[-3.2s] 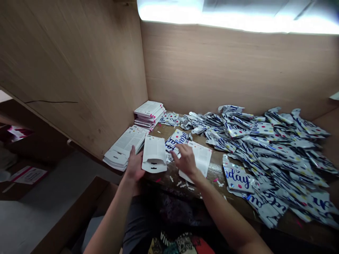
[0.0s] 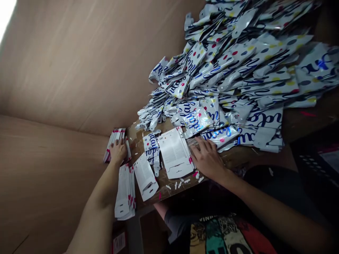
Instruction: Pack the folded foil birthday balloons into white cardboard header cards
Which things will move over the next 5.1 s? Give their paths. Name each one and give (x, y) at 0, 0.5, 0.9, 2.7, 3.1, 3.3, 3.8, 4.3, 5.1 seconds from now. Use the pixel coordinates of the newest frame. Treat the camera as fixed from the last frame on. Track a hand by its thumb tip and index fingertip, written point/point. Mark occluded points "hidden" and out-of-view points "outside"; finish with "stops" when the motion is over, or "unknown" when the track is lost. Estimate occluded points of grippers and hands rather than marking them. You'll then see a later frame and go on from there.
white header card: (174, 153) (174, 153) (174, 153) (131, 183) (136, 176) (140, 180) (143, 180) (146, 177) (148, 170)
folded foil birthday balloon: (152, 150) (152, 150) (152, 150) (157, 194) (160, 187) (156, 190) (155, 192) (160, 187) hidden
left hand: (126, 147)/(129, 147) (139, 146)/(139, 147) (168, 162)/(167, 165) (114, 208)/(127, 182) (122, 204)/(133, 182) (126, 202)/(134, 184) (129, 203)/(137, 183) (129, 206)/(140, 183) unknown
right hand: (193, 154)/(190, 147) (191, 155)/(191, 151) (187, 168)/(186, 155) (151, 206)/(136, 207) (154, 196)/(146, 191) (156, 207)/(139, 201) (149, 217)/(136, 208) (156, 207)/(150, 204) (149, 203)/(149, 199)

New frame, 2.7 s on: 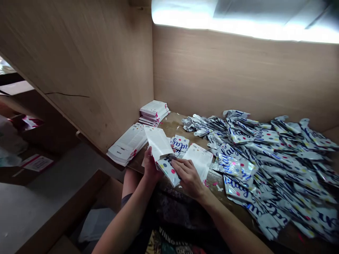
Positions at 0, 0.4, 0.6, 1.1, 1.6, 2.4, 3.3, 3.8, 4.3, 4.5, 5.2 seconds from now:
white header card: (158, 143) (166, 144) (161, 149) (159, 150) (162, 151) (158, 148) (174, 120) stops
white header card: (199, 159) (199, 159) (199, 159) (199, 159) (199, 159) (199, 159) (199, 159) (207, 164) (187, 163) (177, 159) (143, 157)
left hand: (152, 146)/(168, 142) (162, 150)/(175, 147) (158, 151)/(171, 148) (155, 154)/(168, 150) (157, 156)/(170, 152) unknown
right hand: (175, 173)/(167, 163) (178, 170)/(172, 161) (173, 177)/(167, 161) (161, 178)/(158, 163) (171, 178)/(165, 171) (153, 169)/(153, 166) (182, 127)/(182, 129) (192, 186)/(187, 183) (183, 184)/(187, 171) (179, 175)/(176, 169) (179, 143)/(180, 134)

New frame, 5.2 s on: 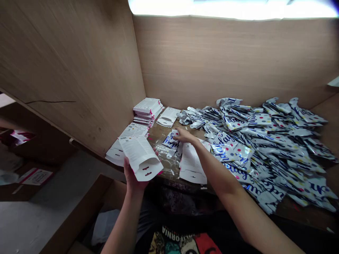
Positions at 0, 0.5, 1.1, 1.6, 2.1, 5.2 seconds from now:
white header card: (141, 157) (144, 153) (161, 143) (169, 115) stops
white header card: (191, 166) (191, 166) (191, 166) (191, 166) (192, 159) (191, 159)
folded foil birthday balloon: (172, 140) (178, 127) (168, 164) hidden hidden hidden
folded foil birthday balloon: hidden (170, 144) (170, 144) (170, 144) (170, 144) (197, 168)
left hand: (125, 156)/(145, 146) (127, 152)/(148, 143) (153, 146)/(170, 142) (162, 150)/(169, 145) (188, 163)/(182, 157) (154, 153)/(168, 142)
right hand: (176, 138)/(176, 129) (180, 129)/(180, 128) (174, 168)/(165, 158) (172, 128)/(169, 129) (193, 154)/(191, 156) (197, 166)/(190, 164)

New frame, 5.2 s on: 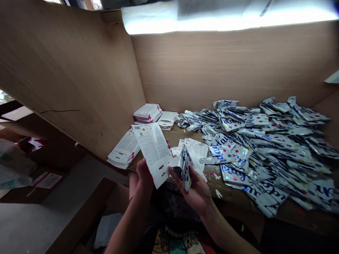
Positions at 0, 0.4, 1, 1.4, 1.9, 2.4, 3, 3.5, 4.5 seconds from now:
white header card: (154, 152) (156, 146) (158, 137) (165, 142) (163, 144) (162, 150) (165, 156) (170, 163) (170, 117)
white header card: (197, 155) (197, 155) (197, 155) (197, 155) (197, 155) (197, 155) (197, 155) (197, 155) (191, 163)
folded foil birthday balloon: (184, 167) (184, 159) (178, 154) (177, 156) (180, 158) (180, 175) (181, 206) hidden hidden
right hand: (189, 167)/(182, 165) (188, 159)/(185, 154) (182, 154)/(176, 149) (180, 156)/(175, 151) (181, 157)/(176, 152) (187, 189)/(178, 177) (180, 212)/(169, 195) (171, 222)/(169, 194) (198, 178)/(202, 166)

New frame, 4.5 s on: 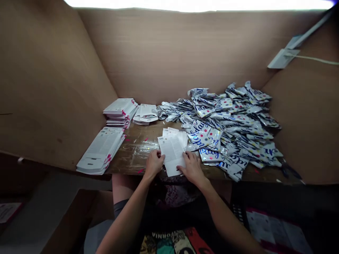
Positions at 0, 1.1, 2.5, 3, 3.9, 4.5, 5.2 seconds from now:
white header card: (172, 154) (162, 146) (163, 132) (158, 135) (145, 112) stops
white header card: hidden (181, 140) (181, 140) (181, 140) (168, 140) (172, 142) (169, 125)
folded foil birthday balloon: hidden hidden (168, 152) (159, 145) hidden hidden hidden
folded foil birthday balloon: (207, 138) (207, 138) (207, 138) (207, 138) (207, 138) (207, 138) (206, 131)
left hand: (165, 156)/(163, 154) (162, 141)/(168, 140) (153, 129)/(169, 127) (147, 131)/(162, 127) (161, 136)/(161, 139) (158, 136)/(179, 135) (160, 117)/(173, 115)
right hand: (181, 166)/(183, 154) (187, 148)/(181, 146) (176, 157)/(164, 145) (157, 158)/(156, 143) (184, 143)/(185, 140) (180, 154)/(178, 156) (200, 124)/(205, 127)

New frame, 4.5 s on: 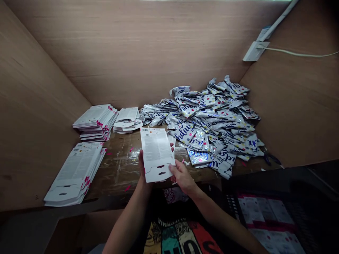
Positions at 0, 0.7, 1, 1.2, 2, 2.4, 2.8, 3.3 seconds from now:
white header card: (157, 153) (153, 132) (148, 131) (146, 129) (145, 129) (126, 108) (123, 118) (123, 118)
white header card: hidden (157, 161) (157, 161) (157, 161) (157, 161) (157, 161) (157, 141) (159, 138)
folded foil birthday balloon: (195, 138) (192, 133) (159, 149) (151, 145) hidden hidden hidden hidden
left hand: (141, 149)/(165, 143) (142, 125)/(156, 121) (135, 127)/(150, 121) (135, 128)/(150, 123) (135, 129)/(148, 123) (147, 133)/(146, 133) (148, 129)/(146, 131) (146, 130)/(166, 130)
right hand: (167, 166)/(166, 167) (186, 127)/(191, 130) (166, 154)/(157, 146) (156, 151)/(146, 143) (138, 146)/(141, 139) (122, 124)/(126, 121) (165, 140)/(169, 135) (166, 147)/(165, 151)

